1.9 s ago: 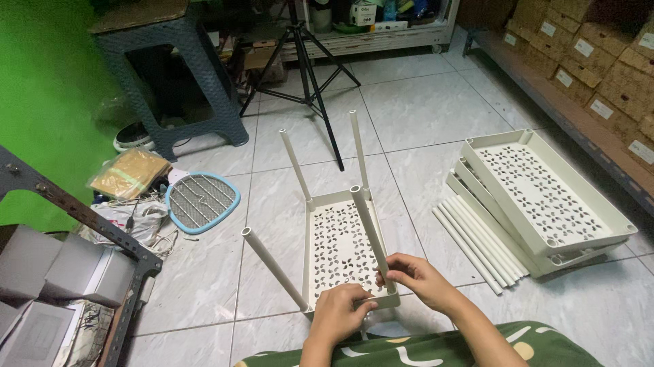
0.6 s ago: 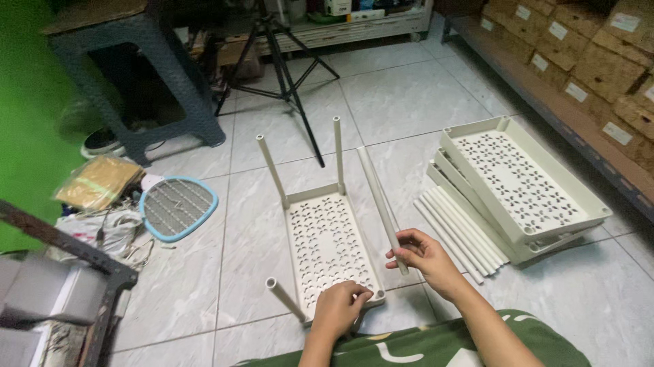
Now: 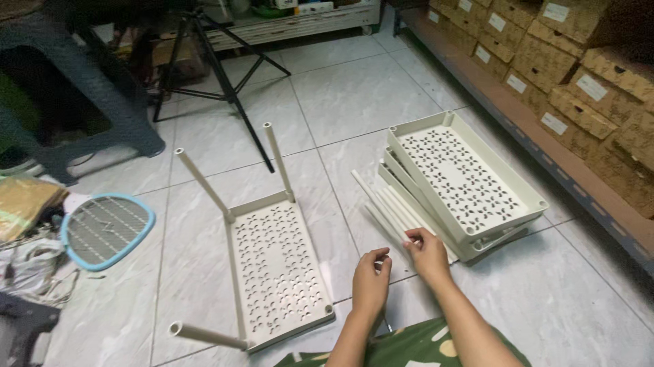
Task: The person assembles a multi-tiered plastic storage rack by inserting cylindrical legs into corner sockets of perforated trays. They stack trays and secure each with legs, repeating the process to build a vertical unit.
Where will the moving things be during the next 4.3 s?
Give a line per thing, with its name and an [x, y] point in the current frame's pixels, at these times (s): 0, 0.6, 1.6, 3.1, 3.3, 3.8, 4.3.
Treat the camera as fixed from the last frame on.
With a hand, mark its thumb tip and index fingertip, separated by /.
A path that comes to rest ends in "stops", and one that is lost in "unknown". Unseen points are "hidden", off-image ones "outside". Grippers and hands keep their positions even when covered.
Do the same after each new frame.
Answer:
white perforated plastic tray: [276, 268] [276, 268] [272, 272] [249, 276] stops
white plastic tube leg: [384, 210] [401, 209] hidden hidden hidden hidden hidden
white plastic tube leg: [211, 337] hidden [202, 342] [301, 281] [293, 284] [300, 290] [301, 292]
white plastic tube leg: [279, 161] [279, 161] [276, 165] [277, 210] stops
left hand: [388, 260]/[386, 251] [396, 252]/[393, 242] [324, 291]/[307, 263] [320, 298]/[317, 295] [324, 305]/[316, 289] [325, 311]/[327, 304] [322, 312]/[324, 305]
right hand: [406, 244]/[409, 234] [423, 235]/[416, 225] [345, 254]/[347, 233] [314, 276]/[320, 269] [330, 258]/[314, 266] [332, 245]/[338, 280] [320, 272]/[318, 280]

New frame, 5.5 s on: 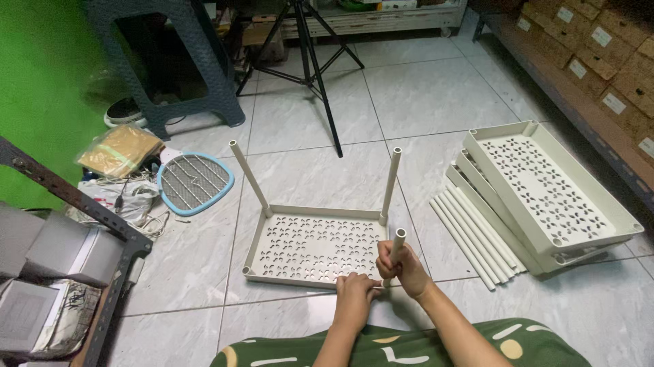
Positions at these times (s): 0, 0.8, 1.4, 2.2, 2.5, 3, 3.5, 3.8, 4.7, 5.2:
white plastic tube leg: [393, 257] [395, 259] [391, 258] [390, 258] [393, 258] [387, 252] [386, 249] [414, 214] [462, 212] [466, 218]
left hand: [378, 292]/[380, 285] [378, 291]/[378, 283] [377, 291]/[378, 283] [377, 291]/[376, 283] [376, 292]/[378, 285] [383, 291]/[379, 274] [381, 285]/[381, 279] [398, 269]/[395, 260] [463, 254]/[454, 237] [458, 250]/[451, 233]
right hand: [406, 248]/[392, 265] [411, 230]/[395, 249] [401, 244]/[392, 239] [398, 244]/[397, 240] [413, 228]/[393, 241] [379, 242]/[378, 242] [386, 282]/[384, 273] [404, 259]/[403, 249] [479, 246]/[484, 238] [478, 250]/[486, 237]

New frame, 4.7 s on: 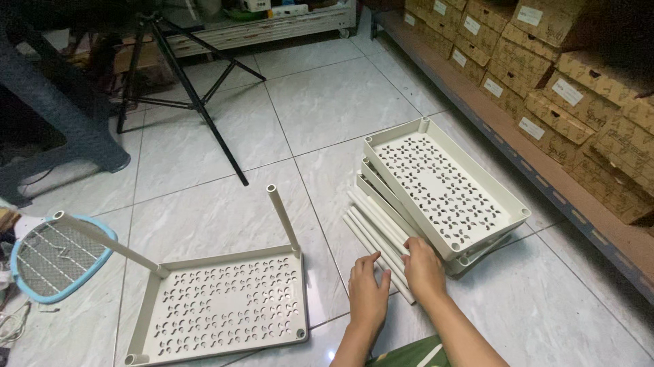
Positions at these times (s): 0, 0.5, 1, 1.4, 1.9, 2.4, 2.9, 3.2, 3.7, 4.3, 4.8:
white perforated plastic tray: [225, 305] [225, 305] [225, 305] [225, 305] [218, 309] [215, 300] [223, 300] [229, 299] [239, 296] stops
white plastic tube leg: [284, 219] [284, 219] [284, 219] [284, 219] [291, 240] [272, 303] [279, 315] [284, 314] [286, 318] [281, 325] [289, 322]
left hand: [388, 272]/[378, 255] [382, 269]/[374, 251] [375, 269]/[368, 251] [333, 279]/[330, 255] [288, 317]/[296, 288] [283, 330]/[281, 319] [295, 340]/[291, 322] [297, 342]/[298, 324] [304, 340]/[298, 311] [304, 342]/[301, 307] [306, 348]/[304, 316]
right hand: [405, 256]/[408, 247] [405, 260]/[411, 245] [403, 254]/[408, 236] [361, 254]/[375, 228] [311, 257]/[323, 229] [279, 301]/[279, 289] [303, 272]/[292, 305] [284, 272]/[301, 303] [308, 295]/[302, 304] [306, 296]/[294, 306] [301, 268]/[313, 309]

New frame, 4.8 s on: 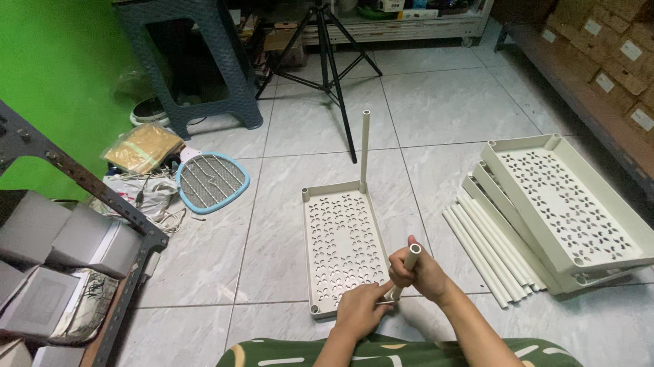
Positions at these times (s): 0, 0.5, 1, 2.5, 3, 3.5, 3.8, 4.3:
white plastic tube leg: [404, 272] [404, 273] [403, 270] [399, 268] [400, 268] [405, 254] [431, 230] [480, 221]
left hand: [392, 310]/[394, 283] [390, 308]/[393, 277] [389, 308]/[393, 277] [388, 308]/[393, 275] [387, 307]/[391, 276] [388, 308]/[392, 277] [410, 287]/[411, 264] [469, 269]/[464, 252]
right hand: [413, 236]/[413, 275] [407, 251]/[407, 257] [397, 257]/[403, 252] [401, 271]/[397, 265] [391, 281]/[397, 268] [407, 265]/[398, 254] [433, 247]/[428, 235] [485, 243]/[488, 227]

